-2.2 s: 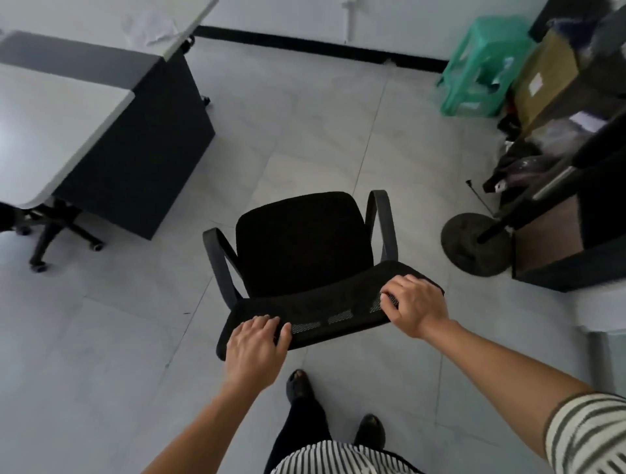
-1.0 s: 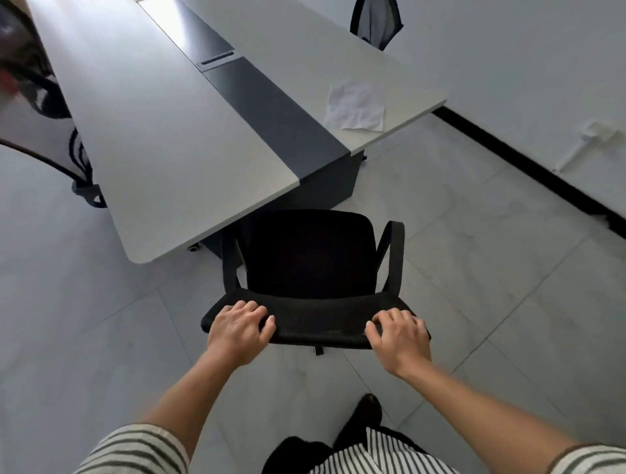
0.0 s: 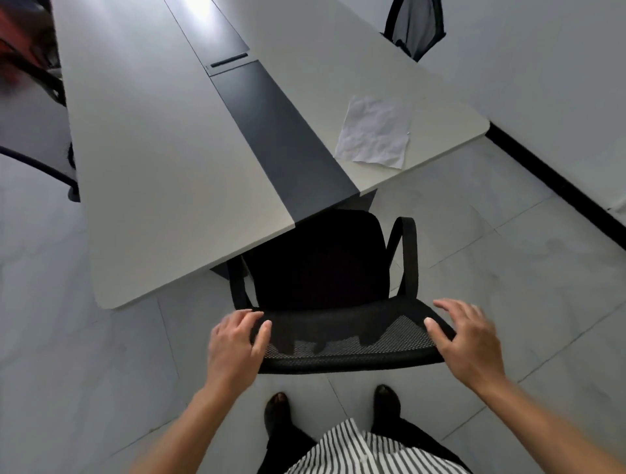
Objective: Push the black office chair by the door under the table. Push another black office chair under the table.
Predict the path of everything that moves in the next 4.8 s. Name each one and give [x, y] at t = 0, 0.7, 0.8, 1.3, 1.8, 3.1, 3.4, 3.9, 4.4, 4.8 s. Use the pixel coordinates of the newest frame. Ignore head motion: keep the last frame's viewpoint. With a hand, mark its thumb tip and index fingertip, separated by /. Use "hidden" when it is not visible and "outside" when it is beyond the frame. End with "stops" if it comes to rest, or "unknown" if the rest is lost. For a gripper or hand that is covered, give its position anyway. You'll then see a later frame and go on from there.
black mesh office chair: [328, 298] [351, 291] [352, 286] [346, 282] stops
black mesh office chair: [41, 151] [41, 151] [41, 151] [41, 151] [41, 151] [41, 151] [41, 151] [41, 151] [41, 151] [81, 153]
left hand: [270, 323]/[264, 312] [369, 347]/[349, 346] [371, 343]/[352, 346] [354, 338]/[341, 339] outside outside outside outside outside outside
right hand: [430, 319]/[433, 304] [465, 284]/[464, 291] [470, 277]/[465, 286] [446, 276]/[447, 277] [254, 411]/[250, 400] outside outside outside outside outside

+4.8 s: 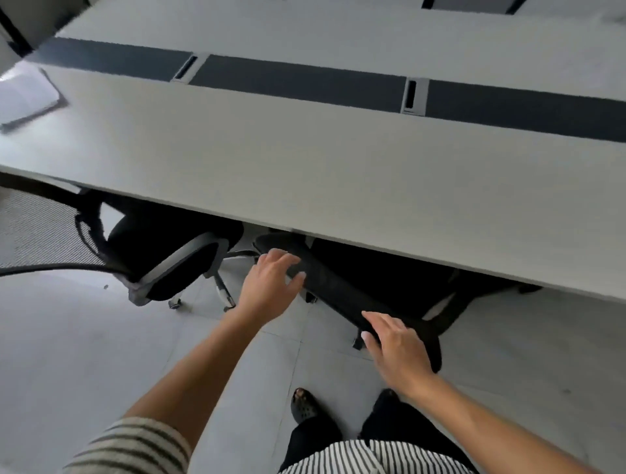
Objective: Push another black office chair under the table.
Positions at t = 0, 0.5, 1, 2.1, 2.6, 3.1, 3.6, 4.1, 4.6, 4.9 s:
black mesh office chair: [364, 291] [381, 297] [394, 288] [299, 275] stops
black mesh office chair: [127, 244] [127, 244] [127, 244] [127, 244] [127, 244] [127, 244] [75, 230] [53, 238] [61, 227] [68, 209]
left hand: [303, 270]/[298, 256] [339, 318]/[327, 303] [361, 293]/[339, 287] outside outside outside outside outside outside outside
right hand: [363, 330]/[364, 308] [439, 346]/[438, 338] [479, 307]/[477, 322] [265, 395]/[257, 397] [51, 372]/[44, 370] outside outside outside [40, 221]/[50, 246] [66, 186]/[83, 210]

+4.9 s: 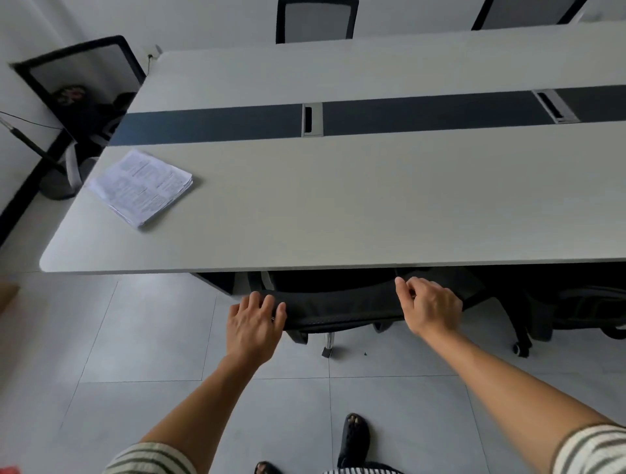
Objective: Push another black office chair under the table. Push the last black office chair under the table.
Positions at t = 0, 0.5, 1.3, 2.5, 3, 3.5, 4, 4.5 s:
black mesh office chair: [340, 303] [329, 297] [304, 289] stops
left hand: [282, 307]/[271, 315] [267, 287]/[256, 292] outside outside outside outside outside outside
right hand: [401, 277]/[413, 301] [390, 273]/[396, 289] [130, 435]/[125, 435] outside outside outside outside [34, 52]/[53, 51]

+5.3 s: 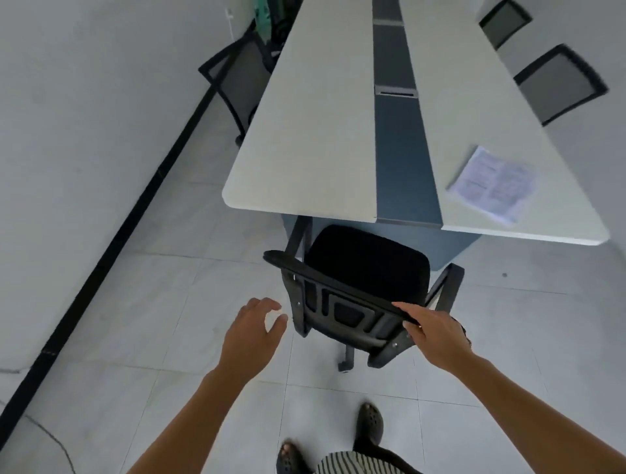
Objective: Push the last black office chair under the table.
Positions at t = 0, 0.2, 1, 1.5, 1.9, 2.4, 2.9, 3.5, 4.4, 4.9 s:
black mesh office chair: [362, 291] [368, 287] [380, 285] [388, 275] stops
black mesh office chair: [240, 83] [240, 83] [240, 83] [240, 83] [240, 83] [240, 83] [240, 83] [240, 83] [249, 89] [248, 97]
left hand: [283, 313]/[280, 307] [313, 282]/[304, 273] [358, 279]/[343, 285] [229, 342]/[234, 337] [29, 390]/[41, 384] outside outside [57, 56]/[62, 57] [171, 6]/[172, 7] [218, 26]/[222, 30]
right hand: [407, 318]/[396, 300] [429, 302]/[426, 305] [464, 275]/[468, 289] [339, 280]/[334, 279] [218, 271]/[213, 269] [160, 199]/[154, 195] [120, 117]/[116, 113] [150, 83]/[149, 80] [211, 45]/[228, 51] [208, 62]/[217, 61]

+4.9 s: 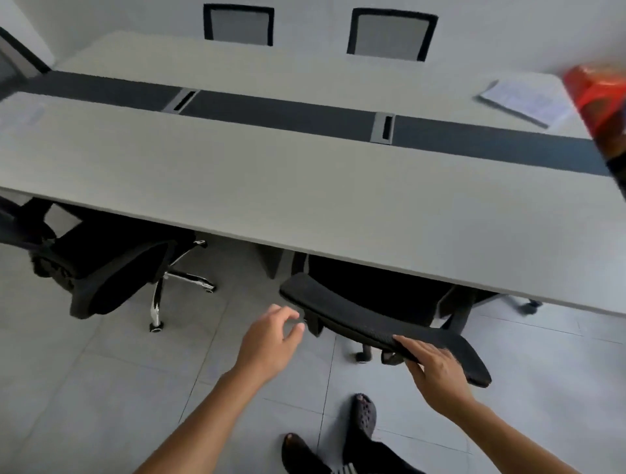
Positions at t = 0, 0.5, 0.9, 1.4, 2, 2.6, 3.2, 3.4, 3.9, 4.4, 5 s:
black mesh office chair: [381, 308] [394, 311] [400, 305] [151, 223] stops
black mesh office chair: [93, 259] [93, 259] [93, 259] [93, 259] [93, 259] [93, 259] [93, 259] [87, 246] [99, 263] [106, 257] [109, 252]
left hand: [300, 324]/[297, 317] [343, 294]/[328, 307] [350, 276]/[337, 290] [295, 288]/[294, 288] outside outside outside outside outside outside outside
right hand: [405, 359]/[396, 337] [457, 325]/[461, 347] [467, 307]/[472, 328] [383, 294]/[381, 291] [121, 326]/[114, 327] outside outside outside [4, 194]/[10, 213] [43, 166]/[44, 183] [29, 168]/[38, 186]

